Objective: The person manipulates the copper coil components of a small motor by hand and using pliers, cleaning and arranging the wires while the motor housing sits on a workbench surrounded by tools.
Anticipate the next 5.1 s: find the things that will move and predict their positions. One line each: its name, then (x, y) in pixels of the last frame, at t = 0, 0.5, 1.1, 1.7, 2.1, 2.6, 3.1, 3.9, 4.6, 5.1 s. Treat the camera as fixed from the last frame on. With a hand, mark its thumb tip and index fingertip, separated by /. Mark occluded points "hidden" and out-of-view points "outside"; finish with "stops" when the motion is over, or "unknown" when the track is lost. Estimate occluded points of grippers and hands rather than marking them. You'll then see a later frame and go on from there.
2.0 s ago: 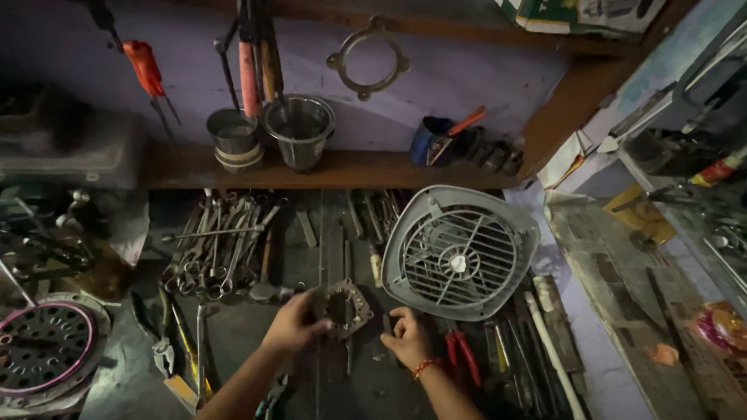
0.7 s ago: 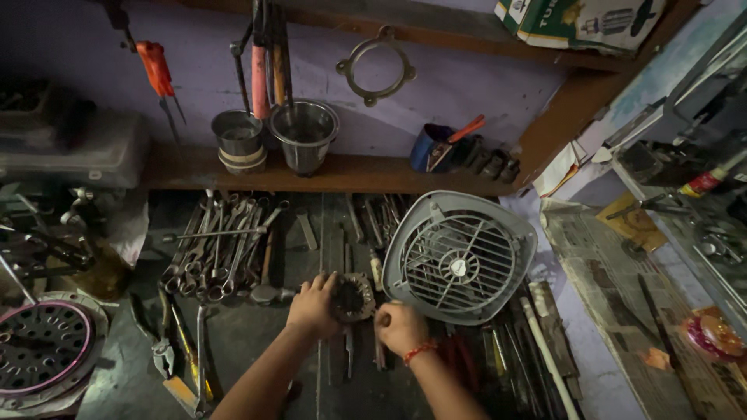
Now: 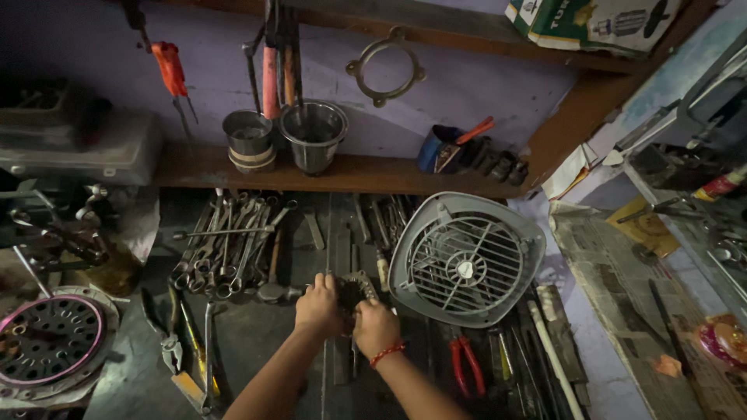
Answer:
red-handled cutting pliers: (463, 354) (463, 354) (463, 354) (463, 354) (463, 354) (463, 354) (461, 353) (458, 351) (380, 339) (378, 342)
left hand: (346, 321)/(329, 280) (348, 334)/(328, 283) (347, 336)/(325, 282) (347, 343)/(324, 280) (339, 328)/(326, 286) (346, 337)/(327, 287) (353, 341)/(328, 285) (357, 318)/(329, 285) (353, 336)/(329, 280) (353, 336)/(324, 283)
right hand: (357, 315)/(359, 311) (358, 313)/(361, 309) (352, 318)/(360, 315) (354, 315)/(357, 309) (354, 317)/(362, 317) (348, 317)/(360, 316) (412, 327)/(417, 320) (458, 370)/(470, 337) (382, 369)/(386, 325) (395, 361)/(391, 344)

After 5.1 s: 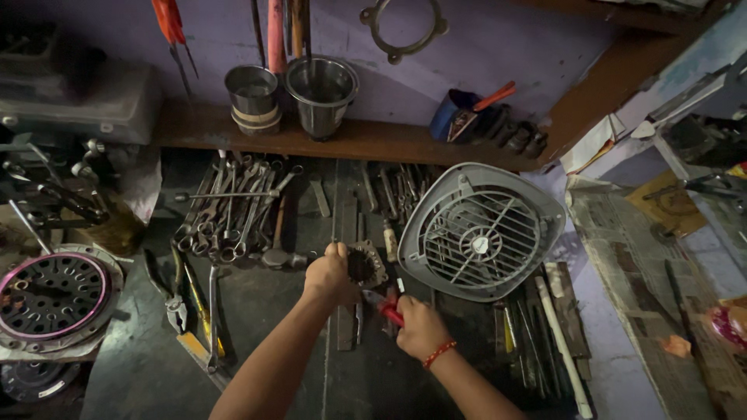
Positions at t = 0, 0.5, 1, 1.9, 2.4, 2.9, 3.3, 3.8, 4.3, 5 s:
right hand: (405, 327)/(401, 311) (396, 346)/(398, 317) (389, 354)/(395, 319) (387, 348)/(390, 321) (387, 361)/(394, 325) (383, 357)/(391, 323) (385, 358)/(395, 319) (383, 359)/(395, 320) (386, 363)/(394, 321) (381, 357)/(389, 325)

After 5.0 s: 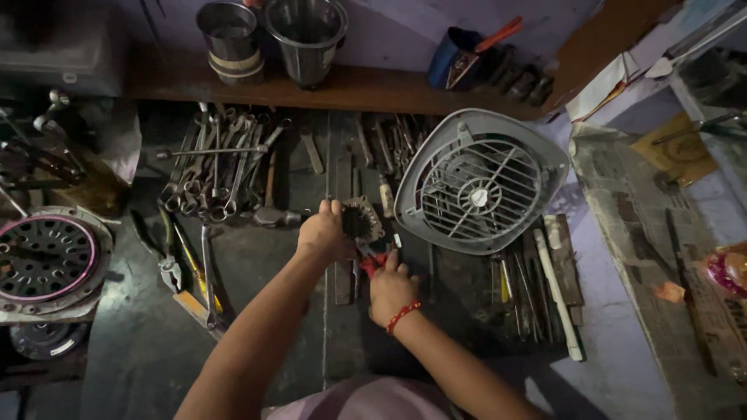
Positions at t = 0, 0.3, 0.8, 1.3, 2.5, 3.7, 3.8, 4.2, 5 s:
metal motor stator core: (355, 222) (355, 221) (357, 223) (355, 224) (366, 232) (375, 233) (373, 232) (369, 231) (342, 222)
red-handled cutting pliers: (373, 262) (371, 263) (379, 263) (377, 267) (401, 270) (417, 266) (416, 263) (408, 265) (381, 257)
left hand: (353, 257)/(332, 207) (352, 259)/(334, 209) (354, 257)/(333, 204) (355, 261)/(332, 208) (372, 267)/(348, 219) (360, 224)/(369, 218) (360, 224)/(373, 215) (347, 237)/(350, 175) (347, 253)/(334, 190)
right hand: (376, 308)/(384, 277) (377, 303)/(381, 284) (379, 310)/(388, 275) (385, 294)/(379, 284) (406, 302)/(394, 269) (419, 299)/(408, 267) (417, 297)/(411, 266) (415, 299)/(404, 271) (393, 293)/(386, 269)

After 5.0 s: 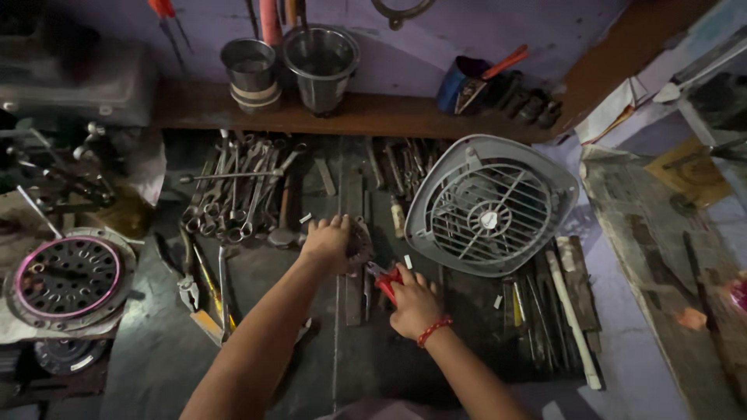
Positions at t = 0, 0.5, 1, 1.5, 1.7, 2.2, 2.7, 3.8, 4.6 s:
red-handled cutting pliers: (386, 281) (399, 289) stops
left hand: (355, 275)/(343, 213) (347, 273)/(362, 233) (356, 274)/(352, 218) stops
right hand: (400, 316)/(393, 291) (402, 278)/(406, 266) (371, 258)/(371, 252) (355, 264)/(370, 257) (355, 267)/(371, 254) (371, 255)/(372, 250) (372, 260)/(362, 228) (359, 264)/(357, 213) (362, 255)/(358, 219)

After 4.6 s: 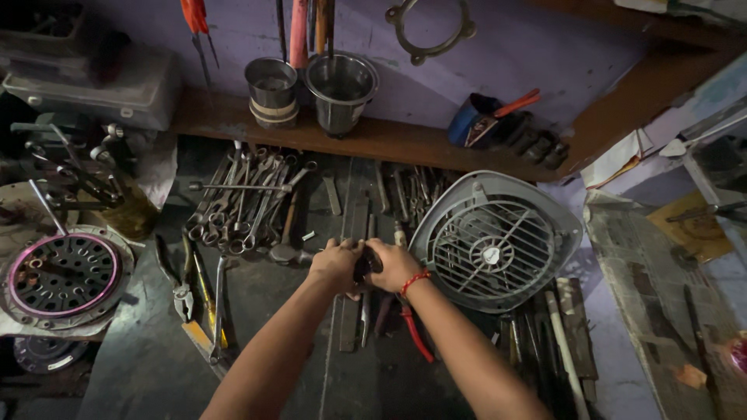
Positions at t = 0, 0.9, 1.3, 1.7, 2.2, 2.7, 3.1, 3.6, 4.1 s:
left hand: (352, 302)/(362, 240) (351, 302)/(358, 238) (355, 303)/(356, 237) (371, 297)/(348, 233) (348, 303)/(351, 235) (347, 307)/(351, 237) (345, 304)/(349, 244) (345, 304)/(353, 237) (347, 301)/(354, 236)

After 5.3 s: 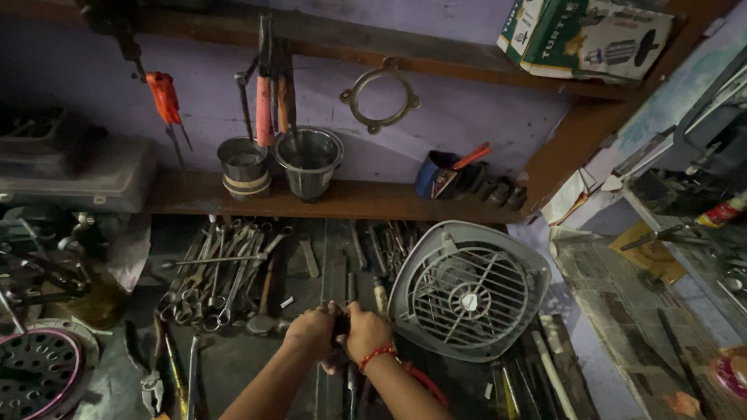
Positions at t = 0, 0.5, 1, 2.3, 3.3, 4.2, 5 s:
left hand: (327, 375)/(330, 300) (325, 374)/(328, 314) (325, 383)/(328, 303) (347, 364)/(308, 309) (335, 380)/(312, 314) (332, 383)/(319, 313) (330, 379)/(309, 314)
right hand: (341, 336)/(351, 312) (337, 351)/(347, 307) (333, 364)/(343, 313) (355, 341)/(363, 321) (351, 337)/(361, 321) (353, 333)/(360, 316) (346, 341)/(350, 320)

